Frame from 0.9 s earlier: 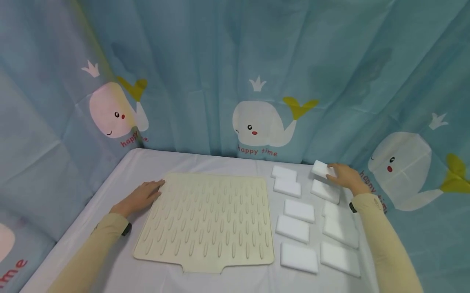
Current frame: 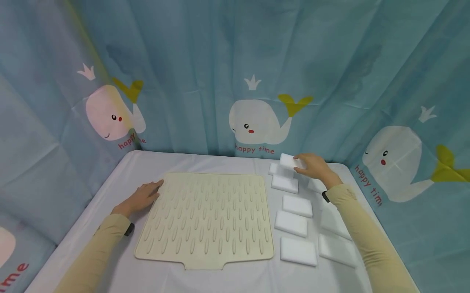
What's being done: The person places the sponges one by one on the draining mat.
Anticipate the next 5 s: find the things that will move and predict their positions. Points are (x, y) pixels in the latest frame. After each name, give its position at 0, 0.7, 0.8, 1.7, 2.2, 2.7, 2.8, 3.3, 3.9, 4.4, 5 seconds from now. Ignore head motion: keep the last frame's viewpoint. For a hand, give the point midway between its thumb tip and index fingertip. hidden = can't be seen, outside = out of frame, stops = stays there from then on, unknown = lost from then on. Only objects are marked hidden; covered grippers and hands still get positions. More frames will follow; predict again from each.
white rectangular sponge: (291, 162) (274, 168) (272, 169) (251, 180) stops
right hand: (291, 165) (272, 170) (269, 171) (247, 181) (248, 182) (261, 173) (264, 172) (277, 170) (280, 171) (280, 171) (280, 168)

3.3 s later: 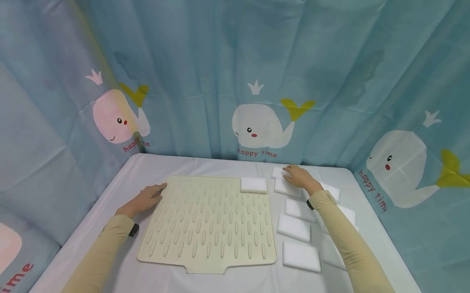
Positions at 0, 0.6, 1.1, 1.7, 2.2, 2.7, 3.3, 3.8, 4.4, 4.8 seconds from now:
white rectangular sponge: (281, 173) (282, 173) (282, 172) (282, 170) (279, 170) (273, 172) (264, 178) (257, 187) (255, 193) (253, 200)
right hand: (280, 173) (283, 175) (283, 175) (283, 171) (277, 172) (272, 173) (263, 180) (254, 188) (252, 196) (251, 202)

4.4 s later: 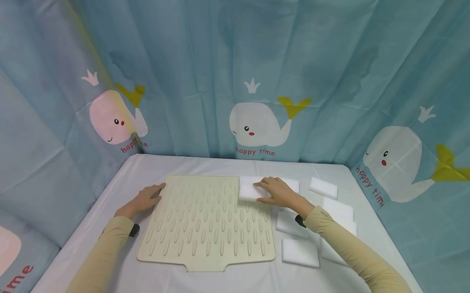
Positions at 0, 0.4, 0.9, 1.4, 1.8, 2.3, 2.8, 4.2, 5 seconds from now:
white rectangular sponge: (323, 187) (323, 187) (323, 187) (323, 187) (323, 187) (323, 187) (323, 187) (320, 185) (316, 180)
right hand: (251, 194) (249, 200) (250, 202) (254, 200) (262, 198) (279, 195) (296, 189) (317, 186) (311, 180)

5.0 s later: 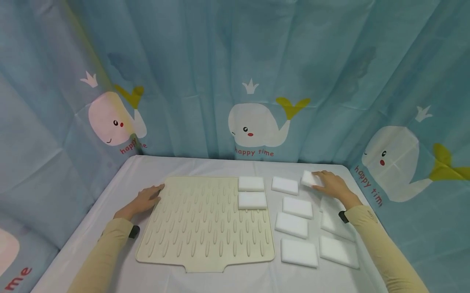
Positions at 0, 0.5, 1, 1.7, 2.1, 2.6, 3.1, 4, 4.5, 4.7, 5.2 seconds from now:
white rectangular sponge: (314, 180) (306, 181) (297, 183) (282, 190) (273, 195) (265, 202) (257, 210) (253, 217) stops
right hand: (310, 181) (302, 182) (293, 185) (277, 192) (267, 197) (258, 204) (250, 212) (245, 220) (245, 220) (247, 220) (258, 222)

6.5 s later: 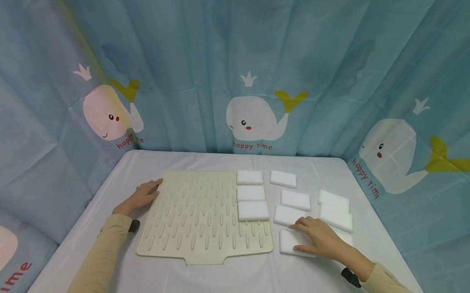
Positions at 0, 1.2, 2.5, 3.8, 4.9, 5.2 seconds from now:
white rectangular sponge: (297, 243) (295, 243) (263, 222) (235, 195) (224, 176) (223, 176)
right hand: (288, 240) (290, 245) (258, 225) (229, 197) (219, 177) (217, 176)

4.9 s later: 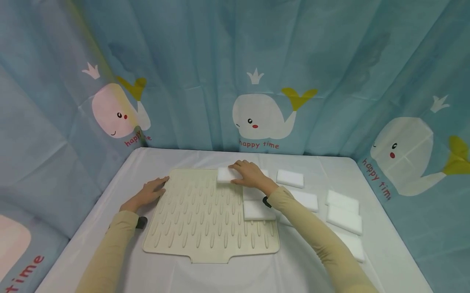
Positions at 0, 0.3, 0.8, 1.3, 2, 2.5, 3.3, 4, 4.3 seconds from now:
right hand: (225, 176) (223, 175) (223, 176) (226, 173) (242, 174) (254, 178) (272, 190) (287, 201) (296, 207)

